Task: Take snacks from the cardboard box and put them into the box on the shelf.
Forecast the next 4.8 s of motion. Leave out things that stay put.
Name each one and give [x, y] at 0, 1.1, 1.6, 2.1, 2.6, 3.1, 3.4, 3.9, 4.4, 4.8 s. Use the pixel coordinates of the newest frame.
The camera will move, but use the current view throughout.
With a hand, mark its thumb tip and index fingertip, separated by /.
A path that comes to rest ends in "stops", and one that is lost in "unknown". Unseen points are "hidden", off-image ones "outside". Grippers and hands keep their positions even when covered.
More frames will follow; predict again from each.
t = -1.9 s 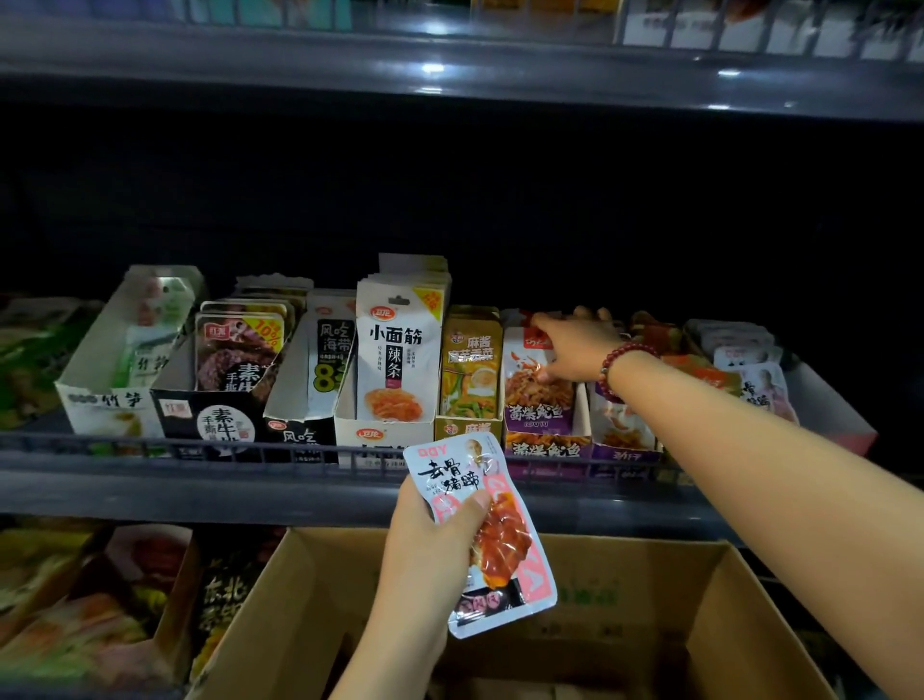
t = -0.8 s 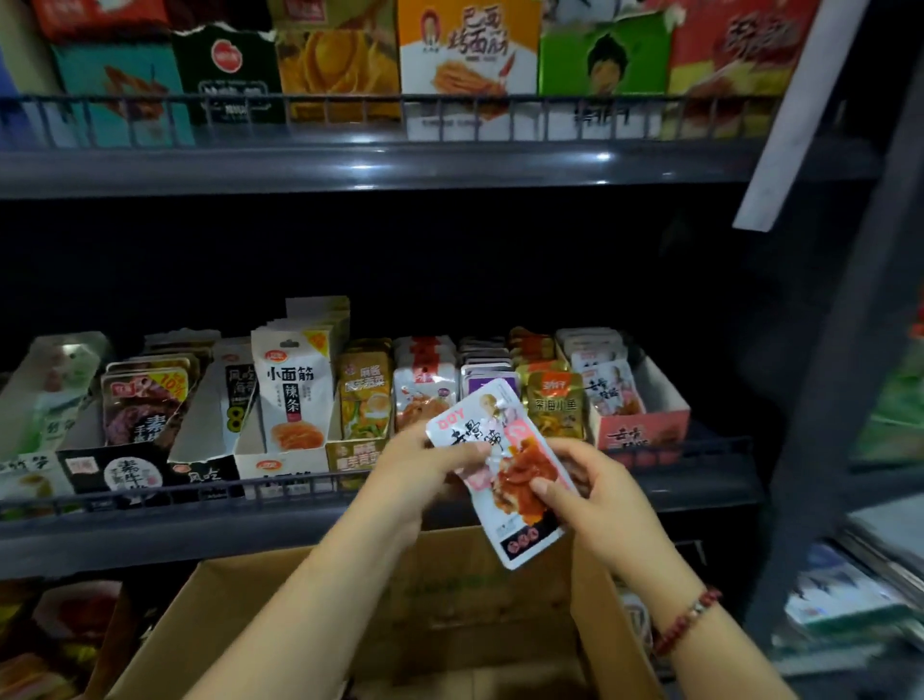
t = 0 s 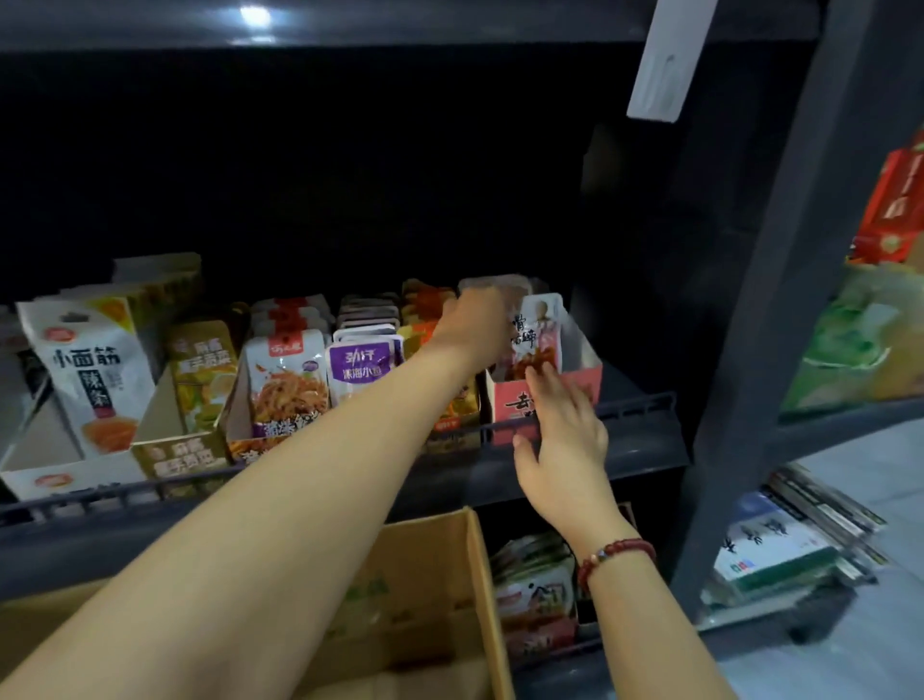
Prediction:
white spicy strip packet: hidden outside outside outside outside outside [163, 636] [197, 656] [235, 647] [131, 614]
yellow konjac snack packets: hidden hidden outside outside [300, 694] [129, 641] [6, 667] [61, 672] outside [27, 688]
left hand: [498, 333]/[515, 289] outside outside outside outside outside/[186, 672] [112, 659]/[131, 619] [121, 691]/[165, 612] outside/[166, 691] outside/[95, 609]
right hand: [519, 427]/[531, 355] outside outside outside outside outside/[354, 628] [295, 633]/[336, 604] [216, 638]/[241, 592] [246, 624]/[253, 569] [153, 594]/[164, 530]

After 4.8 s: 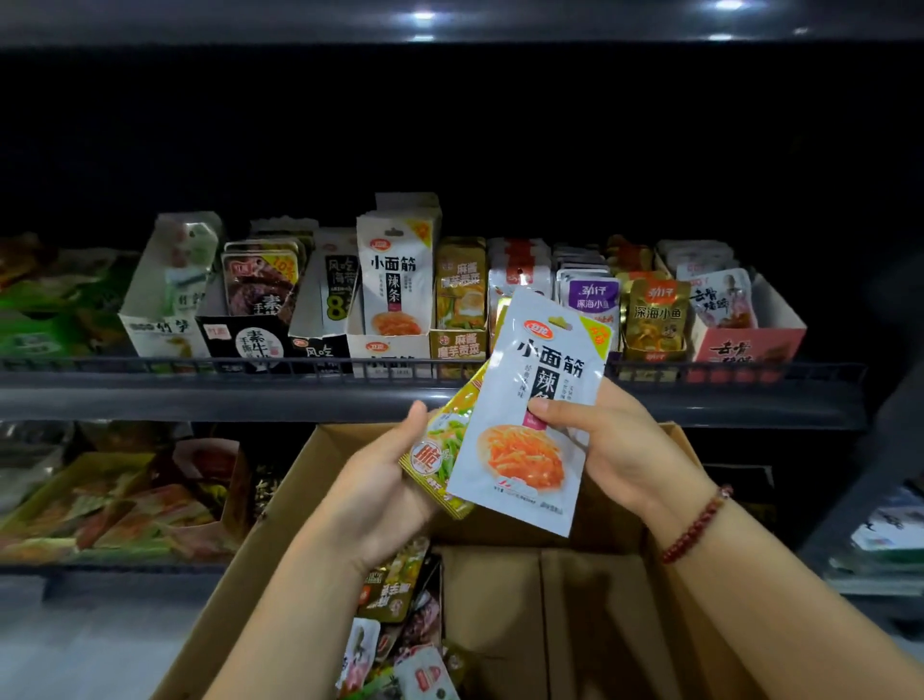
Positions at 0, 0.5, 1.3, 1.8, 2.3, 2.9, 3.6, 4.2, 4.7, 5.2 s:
white spicy strip packet: [531, 411] [414, 353] [356, 239] [359, 244] [392, 277] [390, 285] stops
yellow konjac snack packets: [446, 447] [359, 363] [278, 359] [304, 358] [328, 354] [425, 363] [487, 239] [464, 288] stops
left hand: [427, 403]/[483, 412] [346, 369]/[390, 370] [242, 355]/[251, 371] [269, 354]/[279, 369] [296, 353]/[304, 370] [395, 356]/[397, 380] [420, 423]/[410, 371] [420, 429]/[414, 382] [465, 493]/[474, 474] [536, 653]/[543, 647]
right hand: [527, 408]/[524, 372] [411, 349]/[412, 322] [365, 221]/[372, 205] [368, 239]/[375, 229] [403, 291]/[438, 270] [419, 348]/[430, 328] [484, 228]/[512, 197] [465, 280]/[485, 226] [532, 452]/[509, 439] [697, 628]/[726, 672]

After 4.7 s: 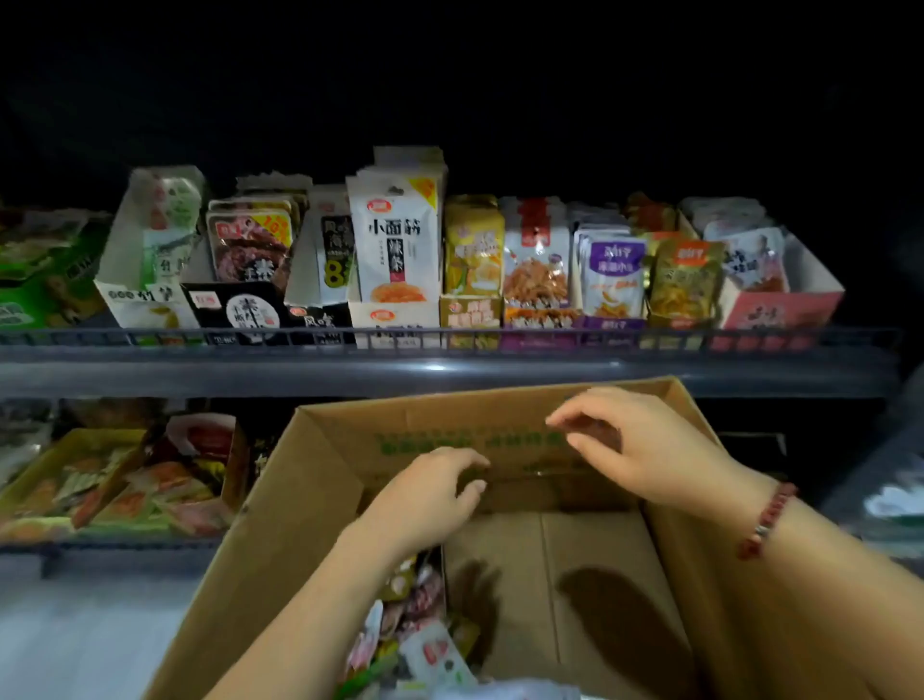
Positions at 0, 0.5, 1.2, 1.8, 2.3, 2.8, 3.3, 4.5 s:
pair of white spicy strip packets: [505, 691] [505, 691] outside outside [611, 662] [694, 640] [691, 635] [710, 604]
gold fish snack packet: hidden outside outside outside [665, 616] [679, 493] [678, 486] [663, 541]
purple and white fish snack packet: hidden outside outside outside [692, 569] [717, 424] [693, 419] [622, 439]
left hand: [485, 476]/[493, 455] [561, 638]/[566, 630] outside outside [635, 608]/[623, 596] [644, 507]/[632, 506] [631, 509]/[626, 502] [645, 508]/[629, 480]
right hand: [562, 433]/[537, 419] [745, 618]/[774, 663] [837, 610]/[893, 659] [830, 595]/[880, 646] [818, 606]/[873, 652] [794, 561]/[748, 520] [694, 501]/[672, 466] [680, 504]/[654, 481]

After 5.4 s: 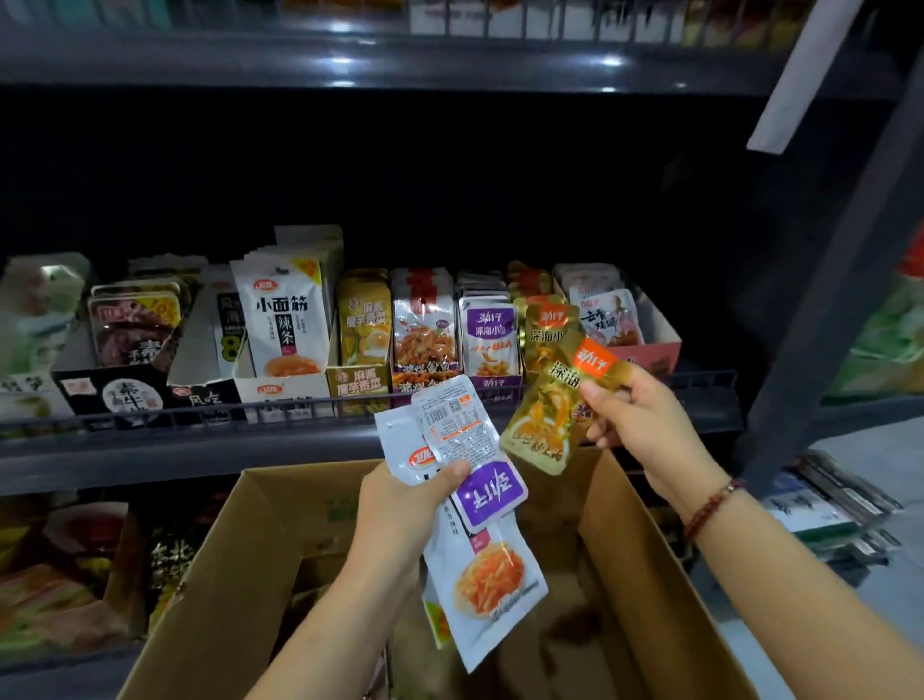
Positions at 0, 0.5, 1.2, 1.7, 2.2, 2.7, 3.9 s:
pair of white spicy strip packets: [469, 546] [474, 501] [471, 518] [438, 538] [429, 532] [425, 531] [419, 514]
gold fish snack packet: [564, 404] [561, 323] [554, 336] stops
purple and white fish snack packet: [469, 452] [473, 420] [475, 432] [435, 453] [441, 413] [414, 419] [481, 340]
left hand: [467, 457]/[447, 448] [471, 427]/[450, 420] [474, 439]/[454, 429] [439, 465]/[420, 456] [402, 454]/[408, 457] [406, 462]/[399, 452] [404, 455]/[396, 448]
right hand: [582, 380]/[582, 370] [577, 296]/[580, 290] [533, 352]/[534, 335] [464, 429]/[461, 439] [471, 430]/[466, 406] [460, 409]/[484, 342] [495, 326]/[496, 305]

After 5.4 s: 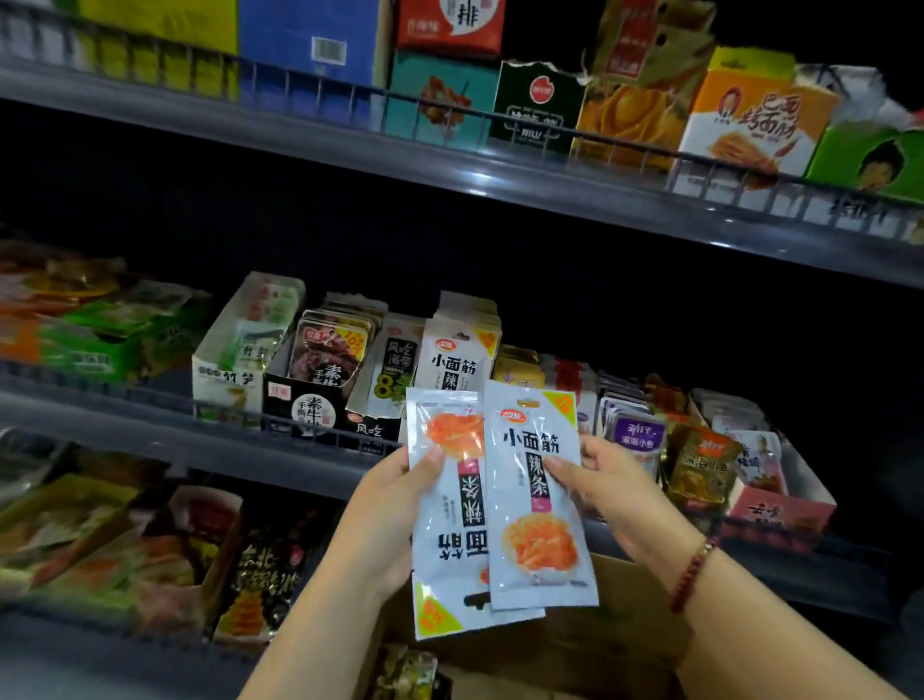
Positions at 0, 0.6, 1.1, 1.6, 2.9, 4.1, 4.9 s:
pair of white spicy strip packets: [500, 505] [540, 503] [502, 514] [499, 518] [451, 346] [453, 378] [453, 378]
left hand: [445, 449]/[469, 454] [453, 513]/[455, 486] [449, 460]/[464, 481] [463, 458]/[481, 448] [404, 457]/[413, 398] [472, 638]/[482, 598] outside/[403, 667]
right hand: [540, 460]/[541, 450] [593, 459]/[596, 457] [541, 480]/[546, 459] [521, 462]/[525, 461] [452, 365]/[473, 347] outside/[611, 650] outside/[712, 646]

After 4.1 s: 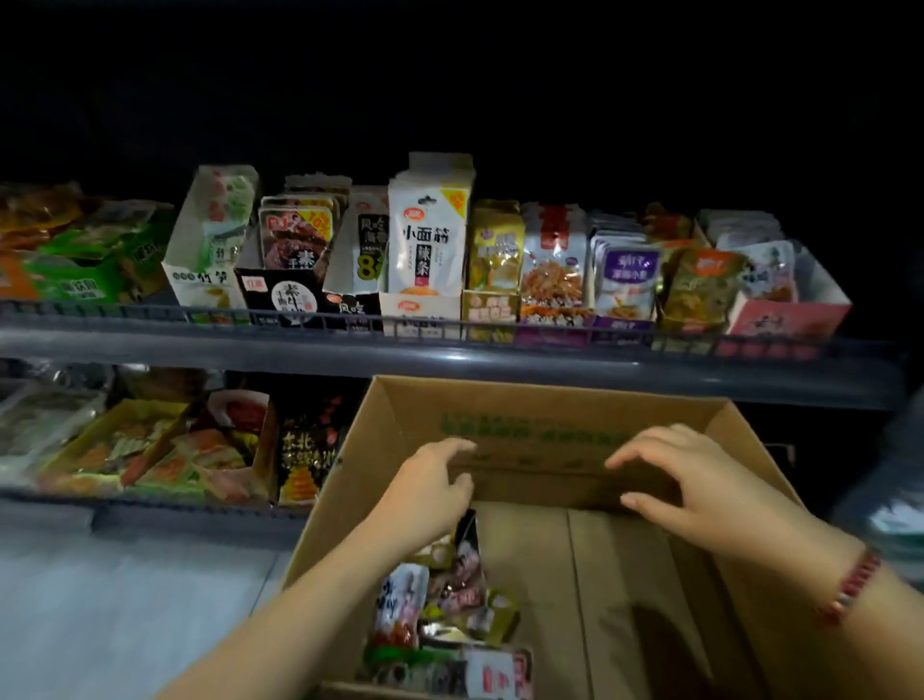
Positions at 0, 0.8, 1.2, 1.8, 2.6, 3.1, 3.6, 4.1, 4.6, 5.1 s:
bunch of gold and dark snack packets: [440, 548] [442, 517] [446, 522] [458, 521] [571, 568] [573, 582] [670, 522] [685, 499] [657, 436] [603, 431]
left hand: [470, 469]/[480, 439] [483, 534]/[434, 506] [488, 545]/[454, 505] [500, 551]/[451, 504] [574, 612]/[559, 543] [569, 626]/[573, 564] [651, 578]/[688, 509] [682, 585]/[721, 494] [622, 453]/[529, 392] [618, 461]/[591, 418]
right hand: [608, 496]/[591, 460] [699, 514]/[701, 450] [706, 516]/[716, 452] [704, 524]/[716, 458] [704, 521]/[714, 462] [704, 520]/[713, 467] [697, 484]/[715, 436] [684, 498]/[667, 491] [685, 459]/[669, 439] [630, 487]/[654, 445]

